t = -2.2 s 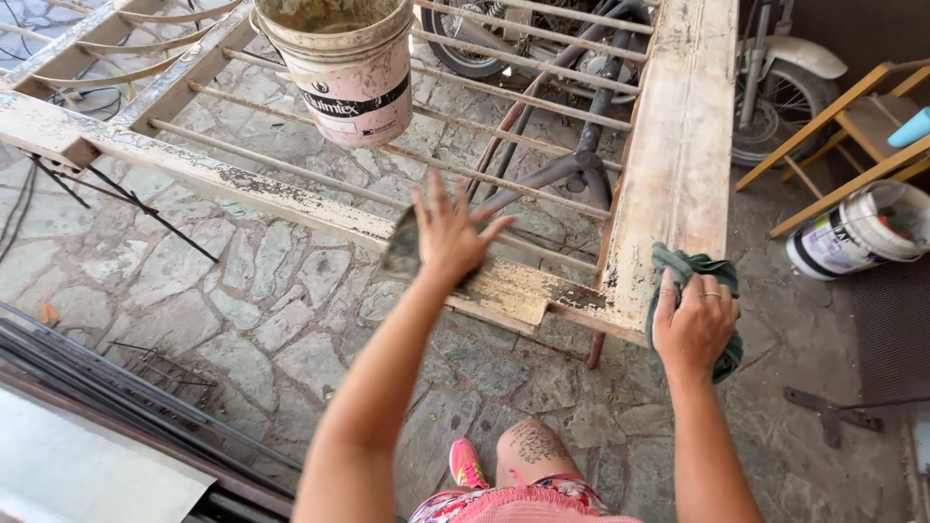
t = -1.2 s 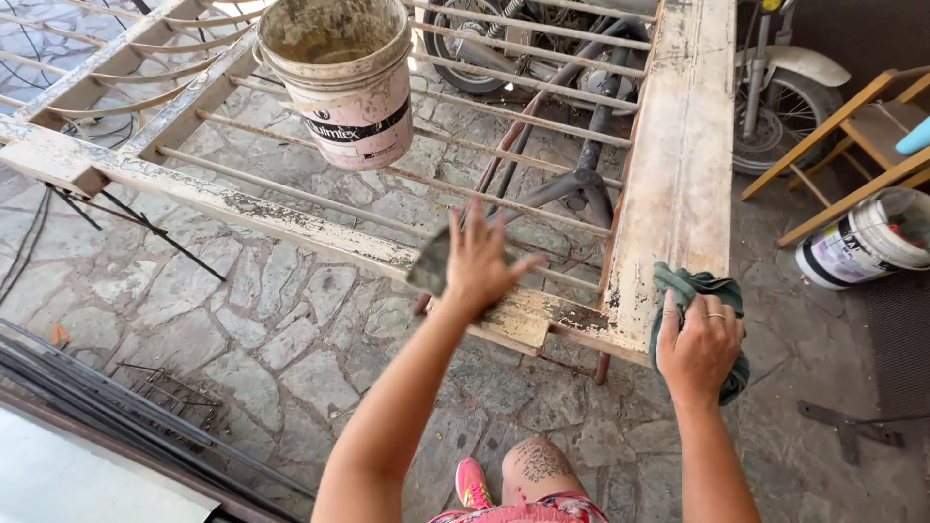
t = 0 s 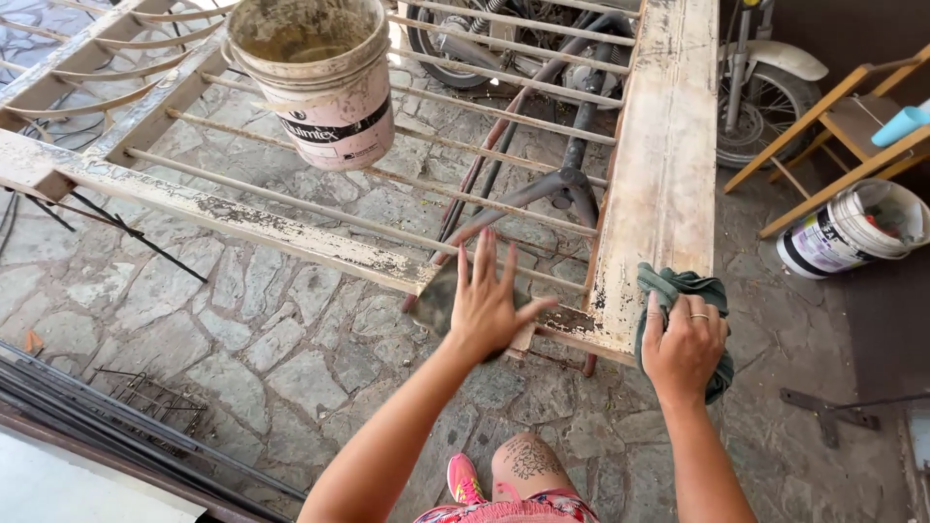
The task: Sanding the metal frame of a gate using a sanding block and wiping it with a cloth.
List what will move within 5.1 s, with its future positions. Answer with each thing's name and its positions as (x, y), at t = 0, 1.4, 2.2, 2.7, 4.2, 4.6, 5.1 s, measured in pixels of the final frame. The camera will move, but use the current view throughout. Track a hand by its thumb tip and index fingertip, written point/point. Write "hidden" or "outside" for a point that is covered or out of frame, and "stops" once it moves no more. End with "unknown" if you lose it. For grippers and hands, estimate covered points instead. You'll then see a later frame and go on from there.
dark gray sandpaper sheet: (465, 305) (523, 304) (427, 293) (429, 300) (467, 299) (467, 296) (485, 285)
left hand: (565, 299)/(519, 248) (498, 263)/(463, 220) (475, 351)/(449, 282) (474, 358)/(463, 289) (536, 367)/(517, 277) (520, 378)/(525, 289) (547, 377)/(542, 279)

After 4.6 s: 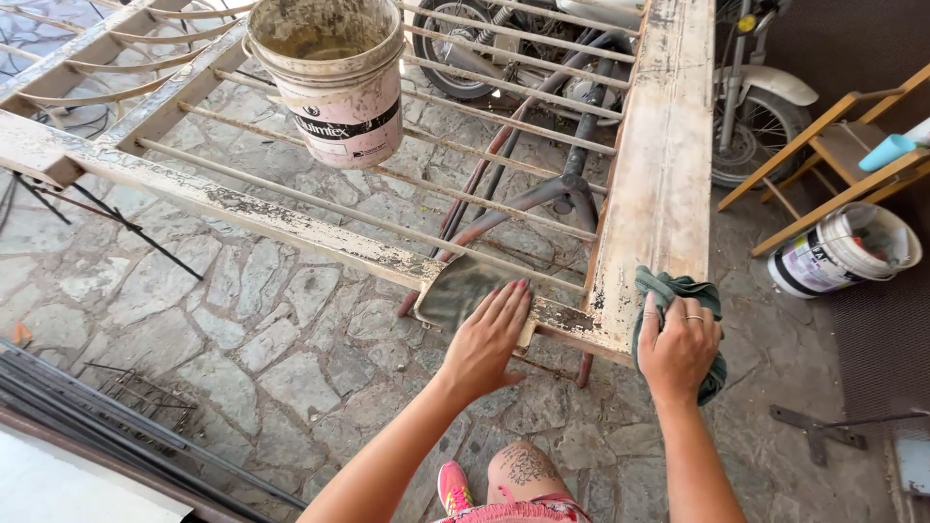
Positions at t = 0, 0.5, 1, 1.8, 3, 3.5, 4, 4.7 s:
dark gray sandpaper sheet: (468, 296) (485, 286) (484, 296) (478, 306) (450, 293) (466, 310) (462, 314) (365, 354)
green cloth: (680, 323) (681, 319) (679, 319) (682, 319) (676, 319) (676, 324) (683, 321) (646, 284)
left hand: (518, 378)/(526, 290) (545, 377)/(542, 281) (552, 389)/(541, 289) (528, 412)/(533, 306) (539, 392)/(501, 291) (551, 397)/(509, 307) (557, 407)/(509, 311) (360, 395)/(336, 349)
right hand: (650, 294)/(664, 310) (649, 291)/(662, 309) (649, 292)/(662, 308) (652, 294)/(664, 302) (647, 291)/(660, 308) (649, 304)/(662, 308) (656, 305)/(671, 313) (664, 297)/(639, 285)

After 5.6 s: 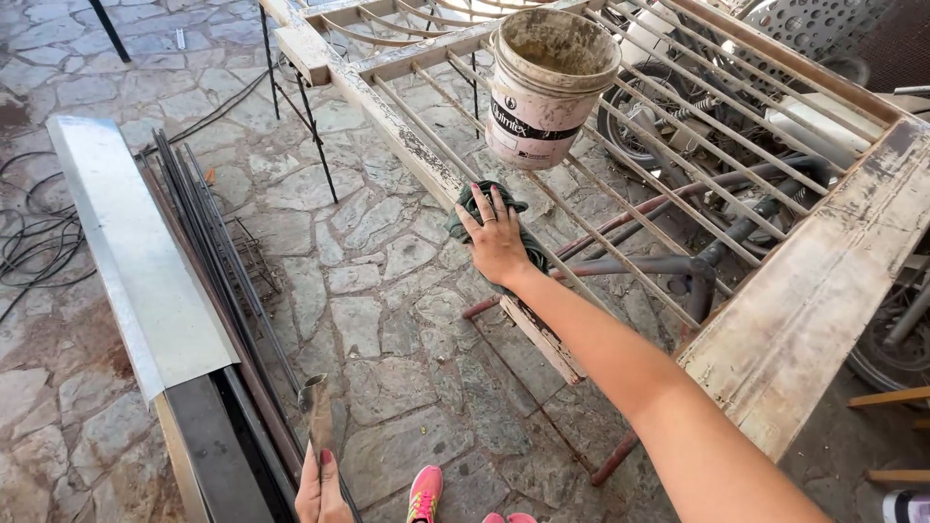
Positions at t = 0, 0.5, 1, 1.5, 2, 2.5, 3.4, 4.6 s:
dark gray sandpaper sheet: (318, 414) (369, 382) (478, 283) (543, 307) (516, 267) (504, 262) (542, 282) (519, 286)
green cloth: (498, 230) (560, 318) (746, 430) (714, 388) (724, 391) stops
left hand: (330, 458)/(324, 431) (372, 417)/(371, 391) (494, 335)/(499, 288) (580, 327)/(543, 272) (577, 255)/(522, 225) (570, 255)/(519, 216) (604, 337)/(582, 259) (593, 331)/(557, 258)
right hand: (465, 242)/(458, 202) (576, 360)/(551, 323) (766, 469)/(764, 400) (658, 402)/(690, 369) (674, 402)/(717, 368) (675, 401)/(713, 368) (671, 396)/(709, 365) (680, 403)/(716, 371)

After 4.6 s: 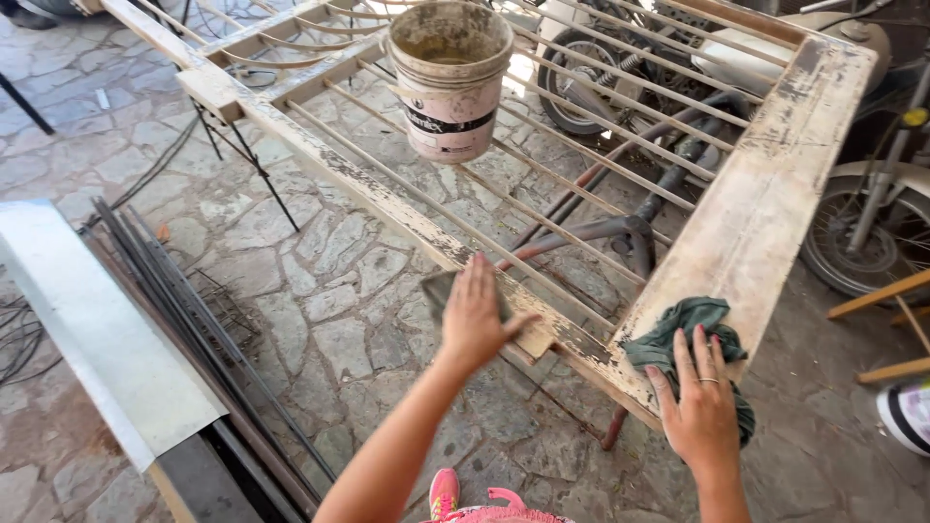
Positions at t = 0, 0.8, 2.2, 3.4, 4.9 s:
dark gray sandpaper sheet: (465, 298) (459, 275) (459, 272) (516, 311) (472, 298)
green cloth: (692, 354) (698, 358) (701, 363) (703, 360) (712, 365)
left hand: (548, 326)/(498, 260) (523, 260)/(456, 227) (520, 247)/(459, 230) (578, 288)/(512, 255) (545, 306)/(496, 257)
right hand: (650, 376)/(678, 336) (652, 382)/(670, 343) (652, 398)/(673, 355) (650, 399)/(673, 351) (663, 401)/(686, 354)

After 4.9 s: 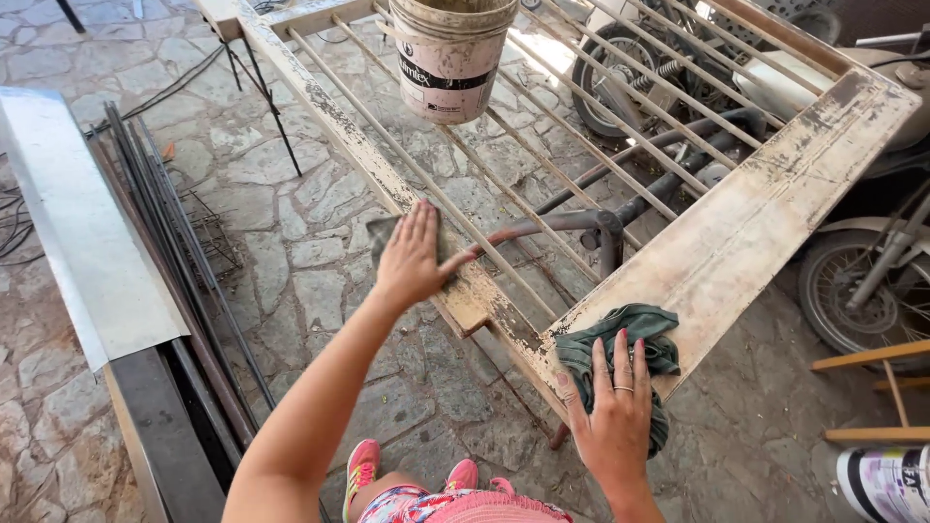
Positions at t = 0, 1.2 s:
dark gray sandpaper sheet: (408, 244) (455, 274)
green cloth: (619, 359) (600, 345)
left hand: (476, 268)/(444, 211) (477, 340)/(498, 259)
right hand: (563, 382)/(599, 344) (574, 363)/(617, 332)

